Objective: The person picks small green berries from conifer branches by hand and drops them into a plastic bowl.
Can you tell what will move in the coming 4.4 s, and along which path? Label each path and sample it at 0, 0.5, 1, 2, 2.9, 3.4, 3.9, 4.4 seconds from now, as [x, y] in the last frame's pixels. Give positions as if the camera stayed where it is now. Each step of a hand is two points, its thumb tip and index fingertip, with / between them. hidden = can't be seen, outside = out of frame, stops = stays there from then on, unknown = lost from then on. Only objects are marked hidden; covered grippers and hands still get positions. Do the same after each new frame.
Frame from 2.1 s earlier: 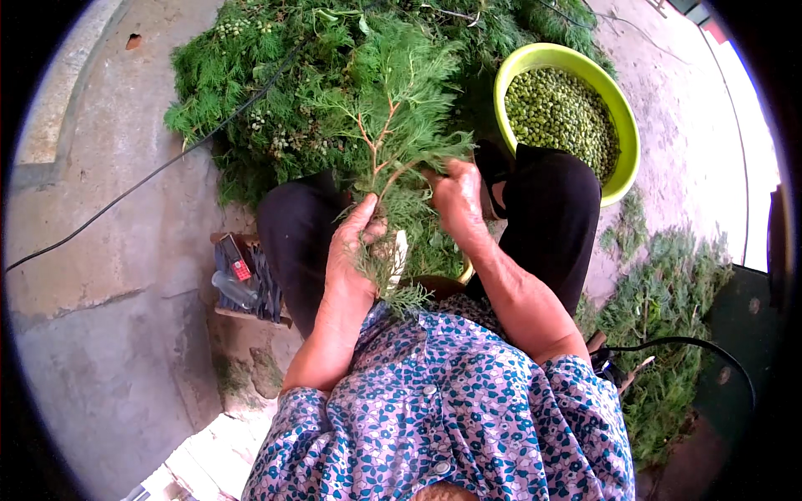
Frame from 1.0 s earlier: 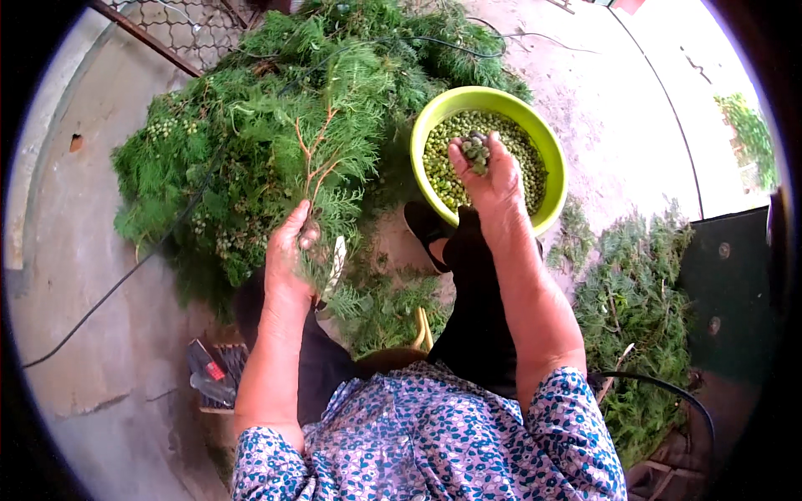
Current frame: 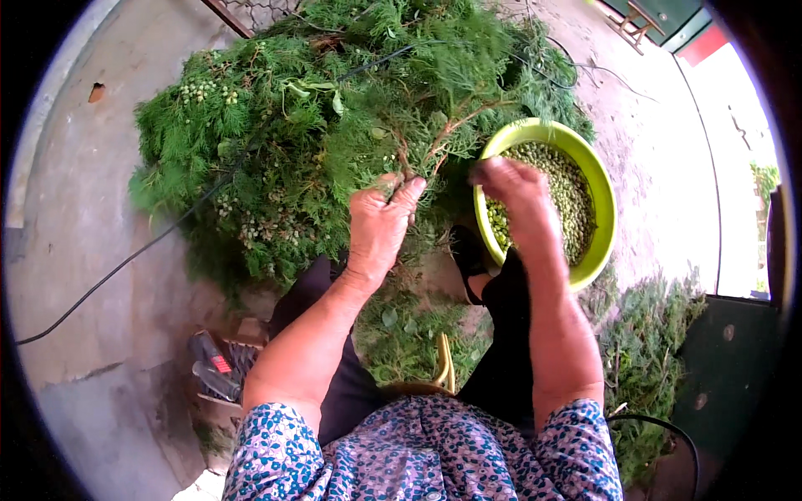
green conifer branch: [432, 135] [433, 142] [417, 125] [389, 126] [384, 133] [393, 145] stops
handful of green berries: hidden hidden hidden [403, 147] [451, 133] hidden hidden hidden
left hand: [422, 182]/[424, 187] [414, 184]/[402, 191] [404, 155]/[402, 151] [380, 151]/[379, 146] [383, 161]/[384, 163] [393, 173]/[392, 168] [394, 176]/[394, 177] [389, 173]/[394, 166]
right hand: [499, 159]/[490, 162] [442, 159]/[439, 155] [419, 166]/[414, 152] [406, 150]/[403, 137] [449, 130]/[444, 116] [404, 178]/[395, 151] [421, 161]/[412, 150] [422, 158]/[410, 153]

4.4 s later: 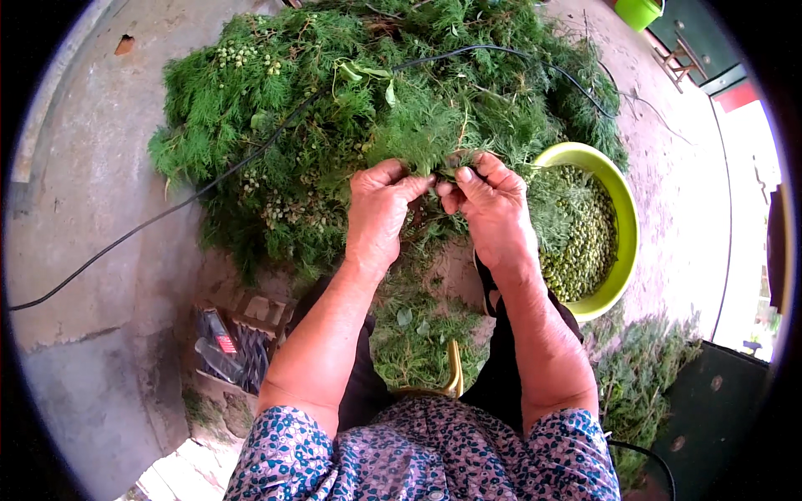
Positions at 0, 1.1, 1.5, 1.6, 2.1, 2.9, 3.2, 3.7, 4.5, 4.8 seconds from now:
green conifer branch: [441, 150] [441, 151] [443, 156] [443, 156] [434, 154] [436, 158] [434, 160] [413, 168] [403, 175] [400, 167]
handful of green berries: hidden hidden hidden hidden [486, 167] hidden hidden hidden [528, 163] [553, 163]
left hand: [429, 176]/[435, 170] [433, 186]/[438, 177] [433, 197]/[439, 190] [438, 196]/[446, 188] [437, 183]/[436, 184] [438, 177]/[437, 178] [435, 179]/[435, 177] [445, 203]/[439, 188] [429, 216]/[442, 201] [421, 214]/[432, 199]
right hand: [464, 167]/[453, 160] [468, 168]/[460, 157] [451, 188]/[451, 181] [456, 184]/[453, 182] [503, 161]/[488, 152] [485, 169]/[474, 162] [477, 173]/[466, 166] [471, 189]/[471, 183] [512, 161]/[515, 155] [580, 144]/[562, 141]

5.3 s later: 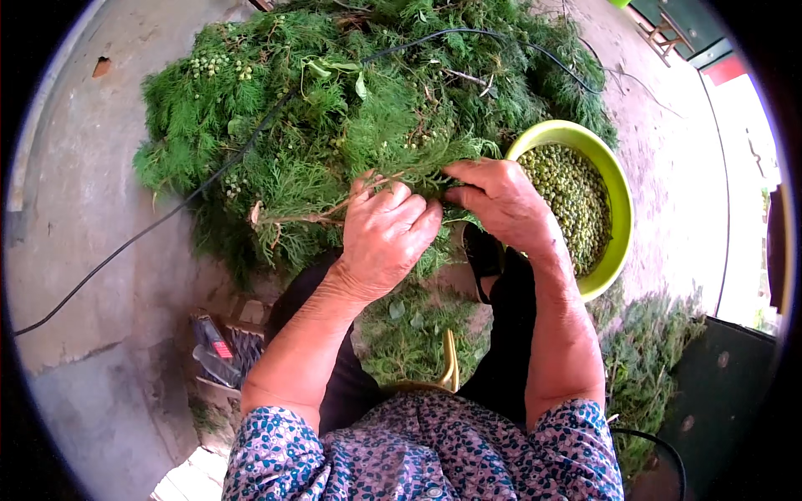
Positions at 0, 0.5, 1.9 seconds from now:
green conifer branch: [373, 182] [376, 174] [357, 138]
left hand: [428, 223]/[432, 207] [399, 199]/[409, 187] [385, 143]/[386, 131]
right hand: [457, 194]/[449, 177] [519, 125]/[506, 128] [427, 133]/[415, 144]

